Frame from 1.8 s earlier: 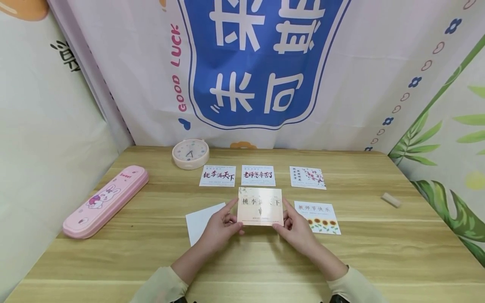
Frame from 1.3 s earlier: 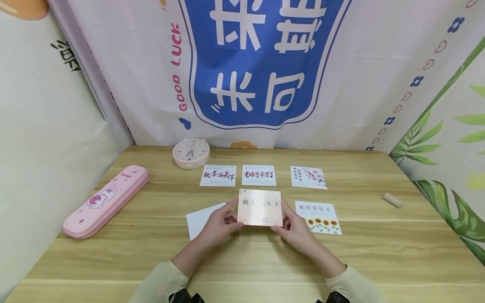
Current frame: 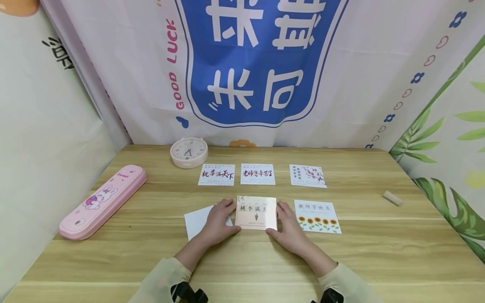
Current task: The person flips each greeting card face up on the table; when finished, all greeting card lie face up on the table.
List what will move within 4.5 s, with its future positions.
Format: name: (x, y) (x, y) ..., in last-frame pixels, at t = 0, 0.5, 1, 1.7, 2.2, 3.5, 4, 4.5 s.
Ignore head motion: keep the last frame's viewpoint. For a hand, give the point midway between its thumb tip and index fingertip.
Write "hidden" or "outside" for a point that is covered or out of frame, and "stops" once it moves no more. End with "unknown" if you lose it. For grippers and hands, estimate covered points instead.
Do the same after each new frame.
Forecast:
left hand: (232, 215) (235, 214) (235, 214) (235, 214) (235, 215) (186, 228) (184, 227) (183, 225)
right hand: (264, 217) (266, 217) (266, 216) (266, 215) (268, 215) (215, 215) unknown

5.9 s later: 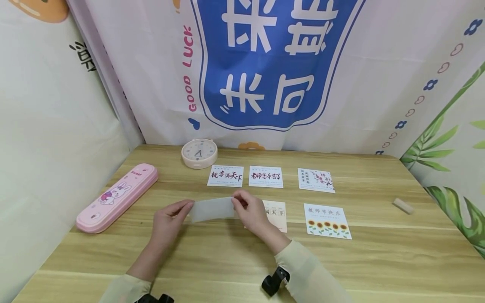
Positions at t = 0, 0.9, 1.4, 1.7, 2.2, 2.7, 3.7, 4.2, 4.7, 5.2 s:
left hand: (187, 203) (189, 208) (188, 209) (188, 208) (188, 207) (187, 208) (191, 210) (190, 210) (190, 213) (193, 215)
right hand: (225, 199) (223, 204) (222, 206) (220, 209) (223, 207) (222, 207) (223, 209) (222, 210) (222, 215) (226, 217)

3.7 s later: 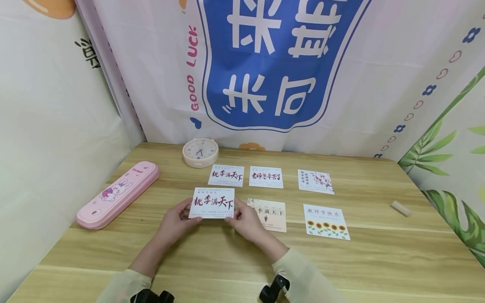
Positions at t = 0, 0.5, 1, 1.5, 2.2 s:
right hand: (223, 208) (223, 209) (222, 214) (226, 216) (227, 217)

